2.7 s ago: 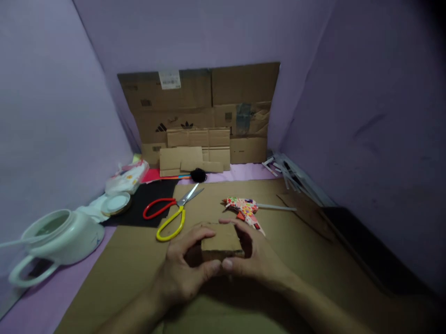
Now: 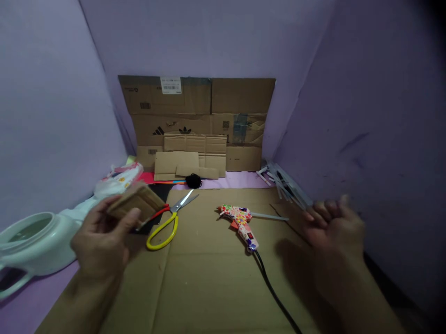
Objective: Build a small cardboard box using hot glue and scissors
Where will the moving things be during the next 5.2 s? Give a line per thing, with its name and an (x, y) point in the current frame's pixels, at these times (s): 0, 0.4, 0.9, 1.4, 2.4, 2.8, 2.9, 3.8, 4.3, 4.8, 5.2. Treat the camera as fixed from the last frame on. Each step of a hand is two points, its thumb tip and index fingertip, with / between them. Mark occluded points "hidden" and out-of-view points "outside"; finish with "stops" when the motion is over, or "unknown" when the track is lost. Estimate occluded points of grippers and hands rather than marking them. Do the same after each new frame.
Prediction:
small cardboard box: (137, 207) (150, 211) (181, 231) (190, 237) (215, 262) (214, 268) (215, 267) (212, 248) (212, 249) (205, 254) (217, 261)
left hand: (134, 207)/(121, 197) (149, 210)/(142, 200) (179, 237)/(169, 216) (188, 249)/(180, 229) (214, 292)/(207, 236) (209, 301)/(204, 248) (208, 296)/(204, 245) (211, 271)/(208, 232) (206, 275)/(205, 231) (193, 238)/(201, 244) (191, 234)/(197, 231)
right hand: (335, 193)/(338, 216) (266, 206)/(260, 196) (243, 262)/(240, 266) (229, 275)/(222, 265) (213, 290)/(211, 245) (216, 291)/(210, 251) (217, 285)/(210, 246) (220, 265)/(214, 232) (218, 268)/(217, 225) (223, 289)/(220, 218) (215, 260)/(215, 232)

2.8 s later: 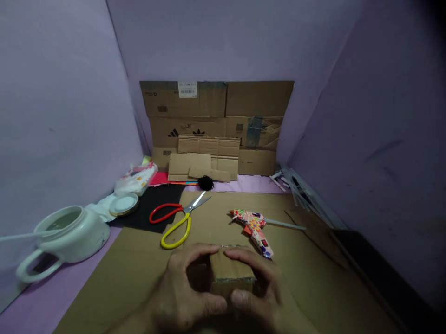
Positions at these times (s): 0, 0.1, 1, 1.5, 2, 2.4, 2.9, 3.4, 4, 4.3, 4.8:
small cardboard box: (231, 273) (231, 272) (226, 252) (226, 253) (220, 258) (232, 266) (229, 272) (225, 267) (222, 262) (217, 255) (219, 258)
left hand: (225, 306)/(219, 251) (224, 300)/(219, 248) (225, 275)/(222, 236) (220, 279)/(219, 234) (209, 240)/(216, 247) (207, 236)/(211, 234) (229, 269)/(226, 242) (228, 267)/(222, 243) (226, 254)/(225, 246) (219, 241)/(219, 241) (225, 249)/(223, 242)
right hand: (234, 297)/(227, 256) (235, 291)/(226, 250) (234, 270)/(229, 236) (232, 274)/(231, 230) (241, 296)/(235, 222) (232, 265)/(229, 236) (229, 267)/(231, 249) (232, 263)/(227, 248) (233, 255)/(222, 246) (236, 281)/(225, 232) (234, 271)/(221, 240)

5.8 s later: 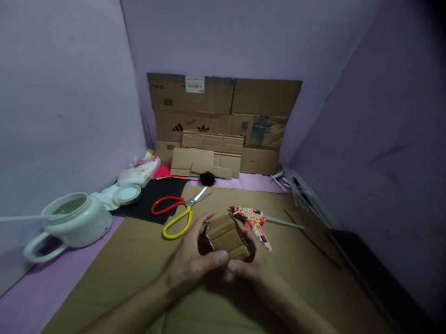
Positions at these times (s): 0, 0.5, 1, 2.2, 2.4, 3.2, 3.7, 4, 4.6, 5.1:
small cardboard box: (227, 239) (229, 239) (228, 245) (237, 239) (239, 238) (236, 247) (234, 253) (234, 254) (233, 246) (233, 257)
left hand: (226, 253)/(213, 216) (227, 249)/(219, 220) (223, 262)/(219, 218) (199, 223)/(198, 207) (178, 217)/(180, 201) (220, 244)/(220, 233) (209, 245)/(219, 247) (208, 247)/(219, 247) (225, 255)/(220, 225) (227, 258)/(231, 235)
right hand: (228, 266)/(229, 227) (233, 256)/(233, 225) (226, 270)/(233, 227) (256, 238)/(235, 222) (258, 228)/(239, 220) (225, 279)/(236, 221) (221, 289)/(234, 225) (222, 290)/(236, 225) (219, 284)/(243, 229) (241, 257)/(238, 241)

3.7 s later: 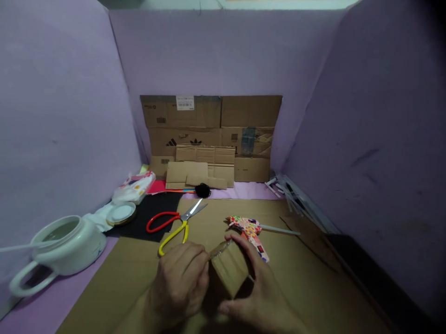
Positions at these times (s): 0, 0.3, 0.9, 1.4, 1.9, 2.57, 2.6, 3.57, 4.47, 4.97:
small cardboard box: (229, 268) (230, 269) (229, 261) (228, 272) (223, 274) (223, 275) (224, 274) (233, 263) (240, 258) (252, 241)
scissors with red and yellow handles: (184, 217) (184, 217) (184, 217) (184, 217) (184, 217) (184, 217) (184, 217) (184, 217) (179, 222) (191, 237)
left hand: (204, 262)/(213, 263) (202, 264)/(213, 263) (220, 271)/(215, 239) (222, 274)/(226, 249) (219, 275)/(222, 253) (211, 267)/(217, 248) (211, 266)/(217, 246) (201, 239)/(202, 236) (175, 234)/(172, 214) unknown
right hand: (219, 309)/(229, 237) (221, 310)/(230, 237) (216, 303)/(237, 241) (236, 272)/(233, 254) (229, 275)/(227, 260) (229, 271)/(228, 257) (230, 268)/(228, 255) (230, 291)/(232, 244) (249, 259)/(233, 233) (259, 246)/(246, 219)

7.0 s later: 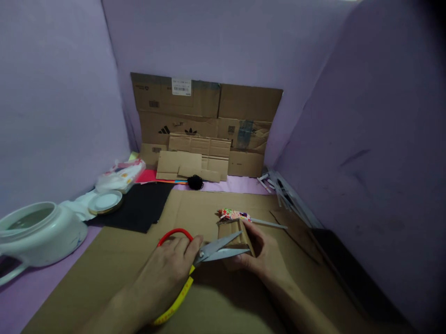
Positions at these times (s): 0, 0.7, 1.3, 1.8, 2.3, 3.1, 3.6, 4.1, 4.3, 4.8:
small cardboard box: (236, 243) (236, 244) (236, 246) (237, 238) (234, 248) (228, 251) (213, 260) (224, 259) (241, 237) (244, 231)
scissors with red and yellow handles: (200, 254) (200, 256) hidden hidden (173, 239) (172, 234) (178, 238) (186, 243) (186, 243) (207, 255)
right hand: (231, 256)/(233, 219) (231, 255)/(233, 221) (233, 257)/(232, 221) (234, 263)/(236, 217) (243, 279)/(233, 225) (231, 262)/(237, 237) (216, 307)/(207, 295) (228, 284)/(222, 224) (249, 245)/(231, 215) (250, 248)/(231, 214)

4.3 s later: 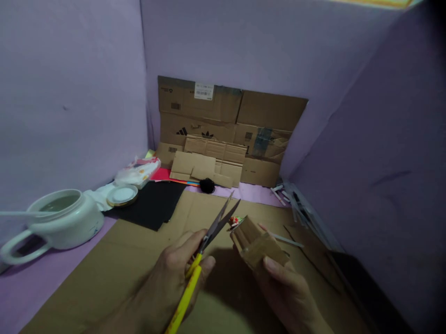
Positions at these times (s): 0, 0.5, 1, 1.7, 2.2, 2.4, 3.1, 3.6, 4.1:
scissors with red and yellow handles: (202, 247) (221, 262) (222, 261) (223, 265) (222, 263) (219, 261) (220, 255) (219, 251) (193, 228)
thin cardboard sliver: hidden hidden hidden hidden hidden hidden hidden (252, 257) outside
left hand: (209, 256)/(216, 235) (202, 287)/(220, 240) (206, 287)/(219, 240) (197, 278)/(220, 249) (196, 274)/(218, 255) (196, 270)/(217, 251) (202, 262)/(221, 249) (201, 263)/(218, 254) (193, 232)/(196, 229)
right hand: (268, 260)/(247, 224) (271, 263)/(248, 223) (261, 264)/(251, 226) (264, 267)/(258, 226) (263, 264)/(259, 226) (262, 263)/(260, 223) (243, 266)/(255, 229) (243, 263)/(251, 228) (264, 252)/(245, 225)

